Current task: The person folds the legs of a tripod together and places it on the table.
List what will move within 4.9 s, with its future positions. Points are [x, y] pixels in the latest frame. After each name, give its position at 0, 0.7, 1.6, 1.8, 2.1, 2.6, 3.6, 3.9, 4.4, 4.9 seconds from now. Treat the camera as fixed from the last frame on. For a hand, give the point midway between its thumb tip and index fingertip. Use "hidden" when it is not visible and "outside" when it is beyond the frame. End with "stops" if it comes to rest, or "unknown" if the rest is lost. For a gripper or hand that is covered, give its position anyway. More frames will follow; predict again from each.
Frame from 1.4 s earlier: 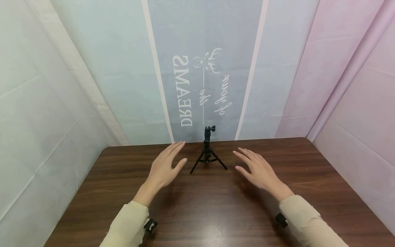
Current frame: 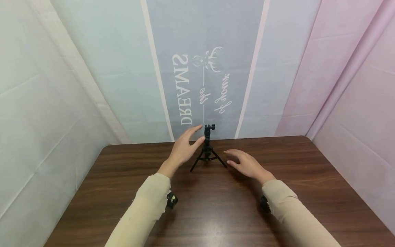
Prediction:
left hand: [207, 131] [213, 127] stops
right hand: [229, 158] [223, 160] [224, 166] stops

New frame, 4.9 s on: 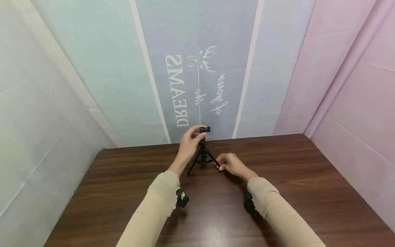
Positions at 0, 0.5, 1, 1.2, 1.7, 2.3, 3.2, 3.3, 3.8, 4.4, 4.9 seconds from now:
black mini tripod: [202, 148] [203, 148] [202, 147] [202, 147] [203, 147] [205, 147] [206, 147] [206, 147] [206, 148] [197, 153] [192, 156]
left hand: [210, 130] [209, 130] [209, 129] [209, 130] [209, 130] [211, 130] [212, 131] [212, 131] [209, 132] [186, 140] [174, 147]
right hand: [220, 169] [220, 168] [220, 167] [220, 167] [220, 168] [216, 167] [216, 165] [216, 165] [218, 164] [222, 160] [219, 165]

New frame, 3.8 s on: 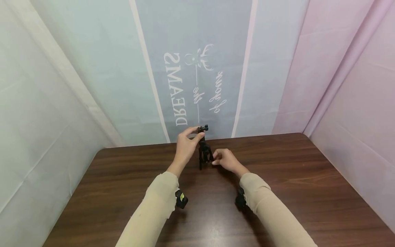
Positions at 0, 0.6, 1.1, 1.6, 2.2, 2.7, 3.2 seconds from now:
black mini tripod: [204, 147] [195, 151] [189, 154] [191, 156] [194, 160] [196, 159] [196, 157]
left hand: [206, 130] [183, 138] [171, 144] [172, 149] [174, 158] [177, 160] [178, 157]
right hand: [216, 162] [220, 158] [216, 164] [219, 161] [222, 162] [223, 159] [222, 157]

